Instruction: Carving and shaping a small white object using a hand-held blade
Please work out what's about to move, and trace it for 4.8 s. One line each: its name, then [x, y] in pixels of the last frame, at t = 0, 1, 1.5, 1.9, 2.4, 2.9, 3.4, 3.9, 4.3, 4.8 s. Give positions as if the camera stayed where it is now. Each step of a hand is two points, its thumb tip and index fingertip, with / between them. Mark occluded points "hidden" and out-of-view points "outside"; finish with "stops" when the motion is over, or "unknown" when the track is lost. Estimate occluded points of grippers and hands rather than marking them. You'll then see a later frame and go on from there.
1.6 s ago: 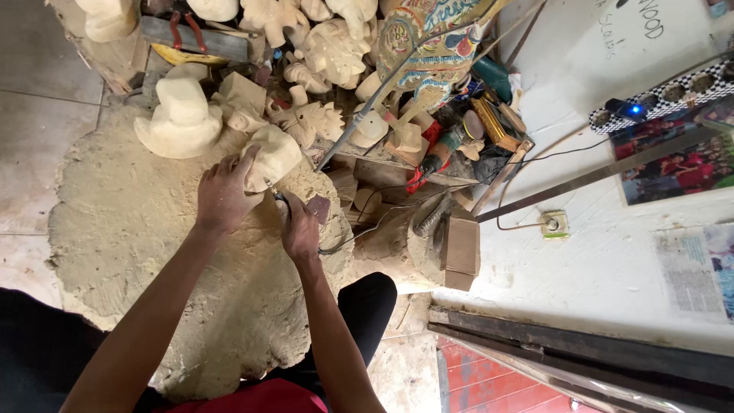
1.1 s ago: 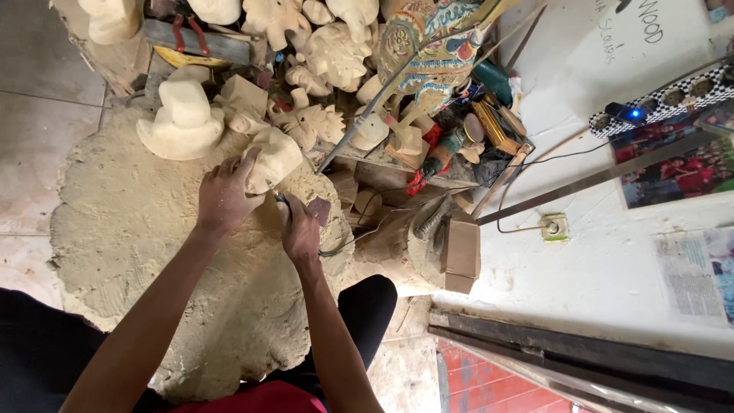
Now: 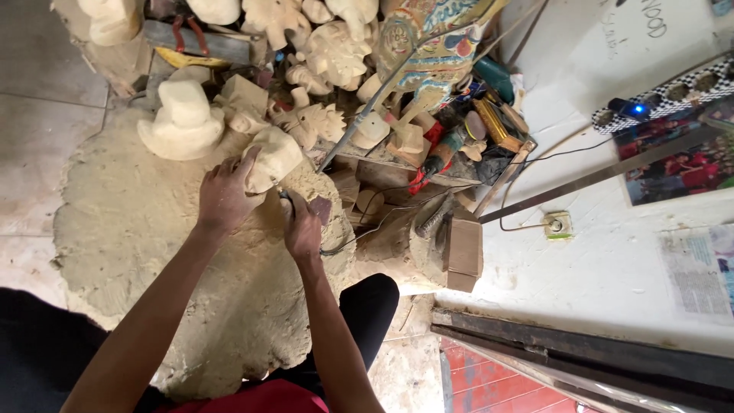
left hand: [264, 189]/[259, 145] [264, 190]/[259, 146] [262, 192]/[259, 145] [266, 191]/[261, 145] [262, 191]/[258, 147] [262, 192]/[259, 146] [260, 191]/[257, 146] [259, 191]/[257, 146] [275, 194]/[262, 146] [279, 196]/[261, 147]
right hand: [278, 200]/[282, 191] [280, 200]/[282, 191] [277, 201]/[278, 191] [281, 200]/[282, 191] [277, 203]/[278, 196] [273, 205]/[276, 196] [274, 206]/[277, 198] [275, 205]/[276, 200] [284, 200]/[287, 191] [295, 199]/[296, 190]

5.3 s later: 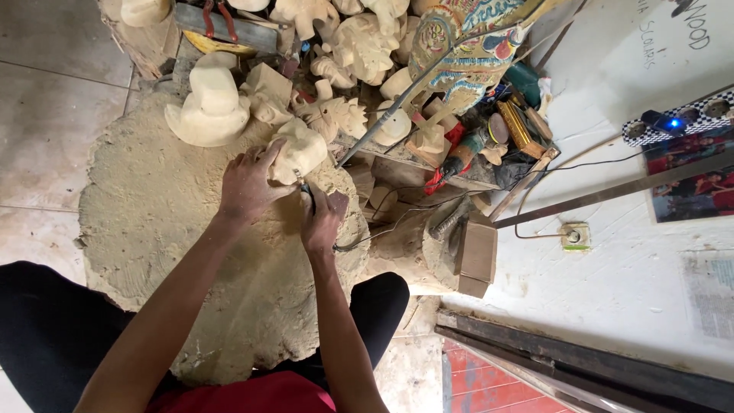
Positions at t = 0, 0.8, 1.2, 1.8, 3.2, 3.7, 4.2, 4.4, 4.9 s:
black corded rotary carving tool: [311, 200] [302, 204] [303, 205] [310, 200] [326, 194] [326, 194] [323, 196] [319, 199] [322, 192]
left hand: [295, 186]/[284, 139] [285, 184]/[281, 138] [284, 186]/[283, 140] [288, 188]/[285, 138] [281, 196]/[286, 152] [283, 198]/[288, 154] [283, 196]/[289, 153] [283, 196]/[287, 152] [268, 184]/[279, 143]
right hand: [301, 194]/[305, 183] [293, 200]/[296, 191] [293, 201]/[296, 194] [299, 196]/[302, 188] [320, 189]/[323, 181] [318, 191]/[323, 183] [315, 192]/[321, 184] [312, 195]/[315, 187] [309, 185]/[311, 179]

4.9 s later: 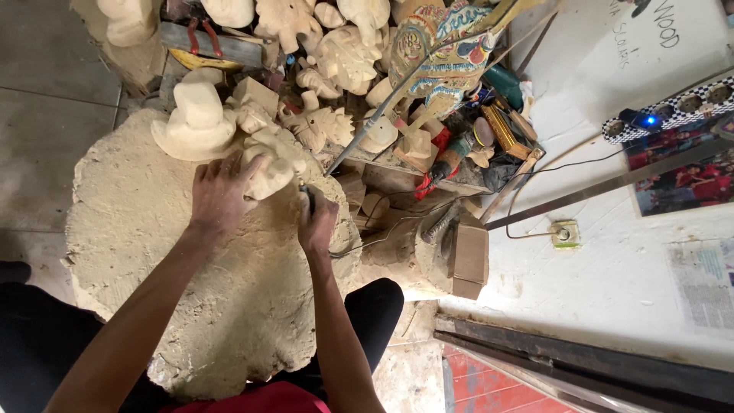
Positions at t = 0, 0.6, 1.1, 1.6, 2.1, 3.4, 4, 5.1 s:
left hand: [256, 194]/[265, 153] [271, 190]/[264, 149] stops

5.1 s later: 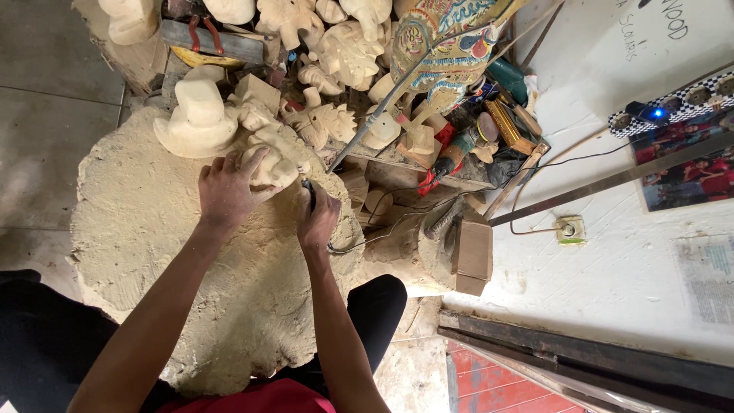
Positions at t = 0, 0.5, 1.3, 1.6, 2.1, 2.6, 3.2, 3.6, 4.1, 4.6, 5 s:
left hand: [270, 189]/[266, 148] [279, 193]/[251, 134] [259, 189]/[248, 141] stops
right hand: [301, 192]/[305, 182] [299, 192]/[304, 184] [300, 188]/[303, 185] [296, 193]/[297, 188] [289, 199]/[291, 197] [294, 198]/[294, 196] [293, 197]/[296, 194] [295, 197]/[296, 194] [298, 198]/[301, 192] [306, 195]/[309, 188] [307, 194]/[309, 187]

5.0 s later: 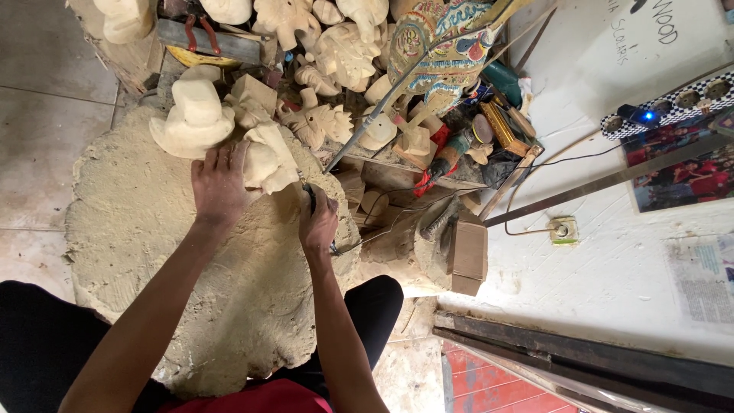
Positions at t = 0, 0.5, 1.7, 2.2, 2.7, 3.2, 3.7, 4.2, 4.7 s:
right hand: [304, 194]/[306, 188] [292, 199]/[295, 193] [296, 199]/[299, 193] [307, 197]/[310, 188] [293, 200]/[297, 197] [289, 203]/[296, 205] [295, 200]/[301, 191] [293, 202]/[298, 194] [294, 204]/[301, 199]

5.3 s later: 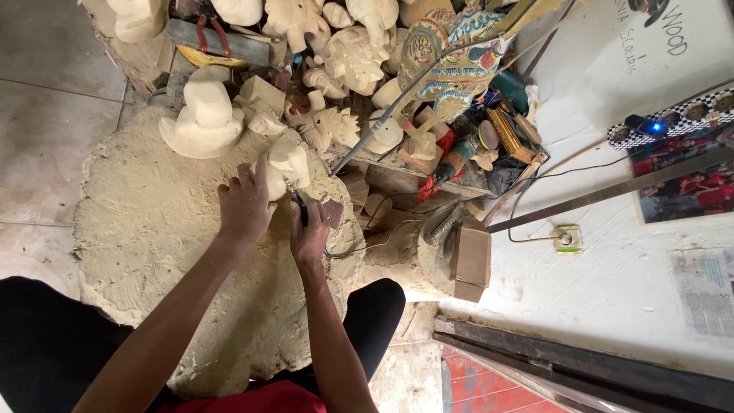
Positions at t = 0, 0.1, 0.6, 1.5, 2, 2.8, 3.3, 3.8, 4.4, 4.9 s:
right hand: [293, 203]/[297, 196] [292, 205]/[295, 197] [290, 206]/[295, 199] [291, 207]/[295, 199] [290, 208]/[294, 202] [290, 207]/[293, 199] [284, 210]/[289, 203] [280, 209]/[284, 205] [290, 206]/[294, 198] [299, 197]/[304, 188]

